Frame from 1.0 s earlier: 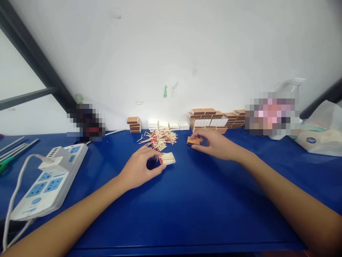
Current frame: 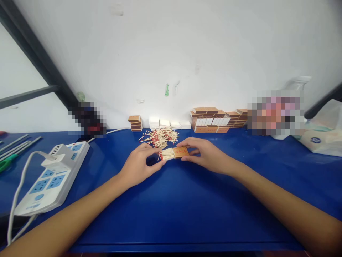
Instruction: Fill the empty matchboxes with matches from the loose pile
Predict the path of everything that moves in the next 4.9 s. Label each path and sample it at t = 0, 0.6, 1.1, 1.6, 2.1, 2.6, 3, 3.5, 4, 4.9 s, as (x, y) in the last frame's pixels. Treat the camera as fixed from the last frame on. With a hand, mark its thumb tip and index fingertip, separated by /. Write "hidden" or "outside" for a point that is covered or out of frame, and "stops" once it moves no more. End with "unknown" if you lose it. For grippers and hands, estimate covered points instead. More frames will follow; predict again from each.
orange-brown matchbox sleeve: (181, 151) (179, 149) (171, 161) (171, 159) (132, 120) (123, 130) (127, 129) (127, 130) (131, 135) (142, 147)
left hand: (164, 161)/(164, 152) (163, 160)/(164, 151) (172, 173)/(168, 157) (170, 170)/(167, 159) (137, 119)/(132, 118) (123, 130)/(118, 128) (129, 131)/(123, 129) (134, 130)/(123, 128) unknown
right hand: (182, 158)/(176, 149) (182, 155)/(177, 146) (174, 166)/(166, 155) (174, 169)/(166, 153) (182, 156)/(176, 150) (184, 155)/(180, 154) (183, 156)/(180, 156) (184, 157)/(180, 157) (183, 158)/(179, 158) (179, 165)/(175, 159)

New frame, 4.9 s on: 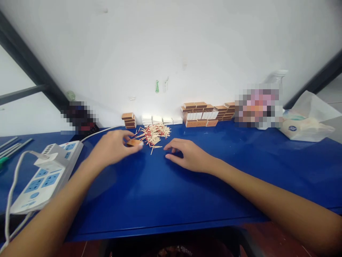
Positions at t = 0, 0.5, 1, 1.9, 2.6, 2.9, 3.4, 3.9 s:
orange-brown matchbox sleeve: (135, 143) (159, 156) (161, 148) (167, 143) (170, 144) (165, 149) (124, 126) (122, 124)
left hand: (141, 145)/(134, 137) (166, 157)/(163, 150) (161, 152)/(161, 144) (155, 138)/(159, 142) (163, 148)/(160, 136) (163, 148)/(163, 142) (126, 128)/(121, 124) (125, 126)/(122, 123)
right hand: (168, 157)/(165, 152) (163, 168)/(164, 152) (167, 151)/(166, 141) (167, 137)/(170, 146) (167, 138)/(167, 139) (165, 143)/(162, 144) (168, 143)/(166, 139) (171, 148)/(170, 152)

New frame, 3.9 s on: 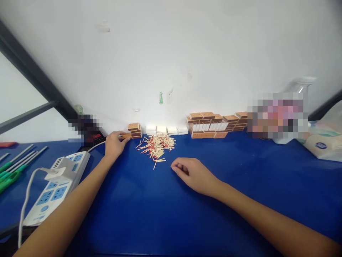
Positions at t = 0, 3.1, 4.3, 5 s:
white matchbox tray: hidden (127, 139) (158, 172) (167, 182)
left hand: (129, 138)/(126, 135) (129, 144)/(129, 137) (162, 177)/(158, 170) (165, 191)/(159, 185)
right hand: (174, 168)/(173, 171) (151, 237)/(125, 243) (162, 172)/(164, 176) (165, 161)/(168, 164)

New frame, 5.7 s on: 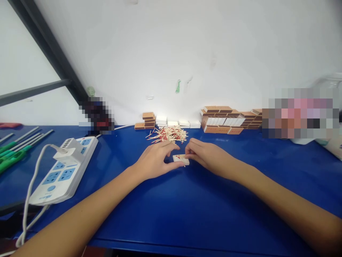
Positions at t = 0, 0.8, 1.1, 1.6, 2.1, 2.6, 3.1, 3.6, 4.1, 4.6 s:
left hand: (184, 165)/(180, 151) (181, 163)/(178, 156) (182, 167)/(178, 160) (183, 169)/(181, 161) stops
right hand: (188, 154)/(189, 157) (183, 159)/(184, 160) (184, 158)/(181, 159) (184, 159)/(186, 161) (287, 111)/(304, 115) (255, 119)/(257, 120) (185, 131)/(180, 128) (186, 132)/(180, 131) (181, 134)/(178, 133) (181, 135)/(180, 134)

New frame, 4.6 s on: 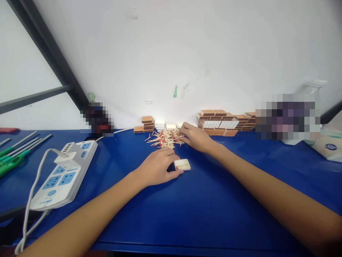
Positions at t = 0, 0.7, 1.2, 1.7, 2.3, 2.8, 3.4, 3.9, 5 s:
white matchbox tray: (182, 165) (182, 165) (178, 157) stops
small bunch of red-tipped matches: hidden hidden (180, 136) (187, 137) (189, 144) (190, 145) (189, 146) (186, 148) (186, 149)
left hand: (183, 171)/(180, 165) (183, 171)/(181, 166) (179, 163)/(177, 156) stops
right hand: (179, 137)/(179, 137) (179, 138)/(180, 138) (179, 136)/(181, 137) (188, 137)/(190, 138) (194, 144)/(197, 145) (194, 144)/(196, 145) (194, 145)/(195, 146) (192, 147)/(193, 148) (192, 147)/(193, 148)

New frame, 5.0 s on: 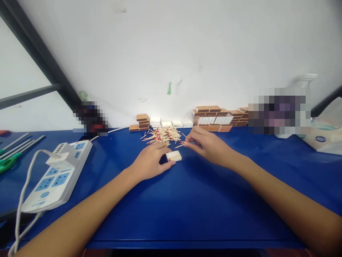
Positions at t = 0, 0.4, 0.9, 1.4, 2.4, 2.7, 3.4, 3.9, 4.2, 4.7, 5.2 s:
small bunch of red-tipped matches: (180, 146) (180, 146) (179, 146) (180, 147) (176, 152) (175, 156) (176, 157) stops
right hand: (186, 144)/(187, 145) (185, 144)/(187, 145) (186, 145)/(187, 145) (185, 145)/(187, 147) (179, 153)/(181, 155) (177, 156)/(178, 156) (181, 155)/(183, 158) (180, 153)/(181, 156) (180, 153)/(179, 155) (182, 159)/(182, 158) (181, 158)/(182, 160)

